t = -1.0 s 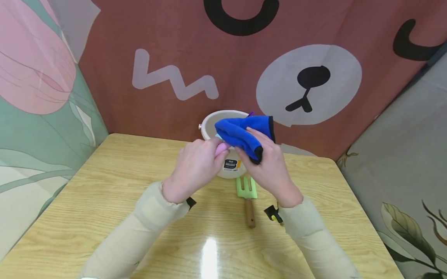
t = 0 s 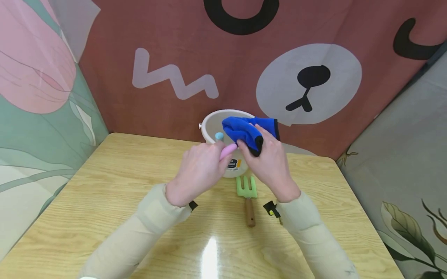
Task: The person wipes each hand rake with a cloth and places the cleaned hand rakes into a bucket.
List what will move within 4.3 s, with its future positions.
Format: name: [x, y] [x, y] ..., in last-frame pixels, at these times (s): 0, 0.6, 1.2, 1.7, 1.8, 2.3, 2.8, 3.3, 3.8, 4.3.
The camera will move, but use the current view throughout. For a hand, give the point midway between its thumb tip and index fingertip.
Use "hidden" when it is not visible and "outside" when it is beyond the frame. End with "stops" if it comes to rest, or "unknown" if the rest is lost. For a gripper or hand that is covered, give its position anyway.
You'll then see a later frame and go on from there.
purple hand rake with pink handle: [233, 147] [229, 146] [226, 148] [234, 147] [235, 147] [235, 147] [233, 146] [229, 147] [226, 146] [232, 136]
blue cloth with black trim: [250, 131] [248, 135] [245, 137] [250, 132] [251, 131] [251, 130] [249, 133] [245, 138] [256, 140] [278, 135]
left hand: [229, 156] [226, 155] [222, 155] [229, 156] [230, 156] [229, 157] [229, 155] [225, 154] [226, 150] [225, 146]
right hand: [247, 133] [245, 141] [242, 146] [249, 141] [250, 138] [250, 136] [249, 140] [246, 148] [260, 142] [283, 127]

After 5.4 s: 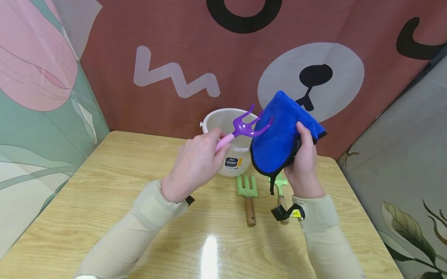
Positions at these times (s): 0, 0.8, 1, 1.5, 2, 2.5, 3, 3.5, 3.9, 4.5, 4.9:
purple hand rake with pink handle: [234, 135] [237, 137] [237, 138] [236, 138] [236, 137] [236, 134] [236, 137] [237, 137] [237, 140] stops
blue cloth with black trim: [283, 133] [271, 138] [268, 139] [260, 144] [253, 149] [245, 157] [253, 150] [263, 142] [280, 133] [279, 133] [274, 135]
left hand: [227, 144] [234, 151] [231, 153] [233, 151] [236, 146] [236, 142] [235, 145] [233, 150] [229, 153] stops
right hand: [304, 120] [290, 122] [286, 122] [278, 125] [269, 131] [255, 137] [268, 131] [279, 124] [296, 121] [294, 118] [290, 120]

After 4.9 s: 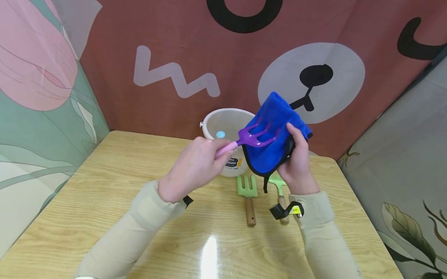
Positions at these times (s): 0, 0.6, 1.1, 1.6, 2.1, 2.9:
purple hand rake with pink handle: [237, 143] [237, 141] [236, 138] [233, 136] [232, 133] [219, 117]
blue cloth with black trim: [275, 136] [266, 140] [255, 148] [247, 153] [253, 148] [279, 136]
left hand: [229, 156] [230, 154] [230, 150] [228, 148] [226, 146] [210, 129]
right hand: [290, 121] [286, 124] [271, 129] [257, 137] [264, 131] [299, 124]

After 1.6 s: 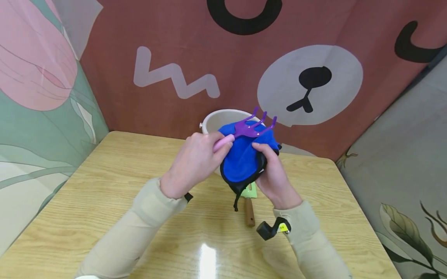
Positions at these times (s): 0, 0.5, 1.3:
purple hand rake with pink handle: [233, 136] [232, 134] [219, 118]
blue cloth with black trim: [247, 153] [252, 149] [278, 136]
left hand: [228, 148] [226, 146] [210, 129]
right hand: [257, 138] [264, 132] [298, 125]

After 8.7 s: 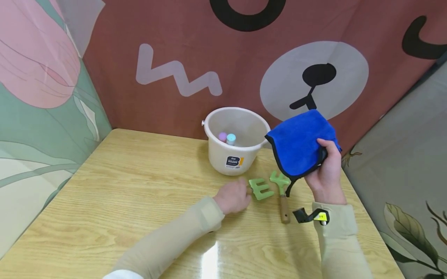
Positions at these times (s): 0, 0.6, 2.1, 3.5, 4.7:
blue cloth with black trim: [301, 144] [305, 142] [294, 141] [245, 135] [260, 129]
green three-prong hand fork with wooden handle: [251, 191] [252, 178] [229, 145] [224, 144] [233, 140]
left hand: [248, 193] [250, 184] [228, 151] [226, 147] [231, 145]
right hand: [325, 133] [332, 132] [315, 130] [239, 140] [258, 131]

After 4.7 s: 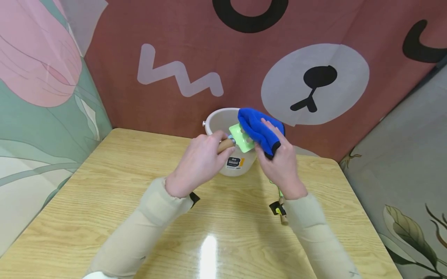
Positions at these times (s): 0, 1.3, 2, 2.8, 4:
blue cloth with black trim: [261, 130] [247, 135] [252, 132] [262, 129] [283, 135]
green three-prong hand fork with wooden handle: [235, 141] [226, 146] [233, 142] [236, 142] [240, 139]
right hand: [260, 131] [241, 141] [248, 136] [261, 132] [298, 123]

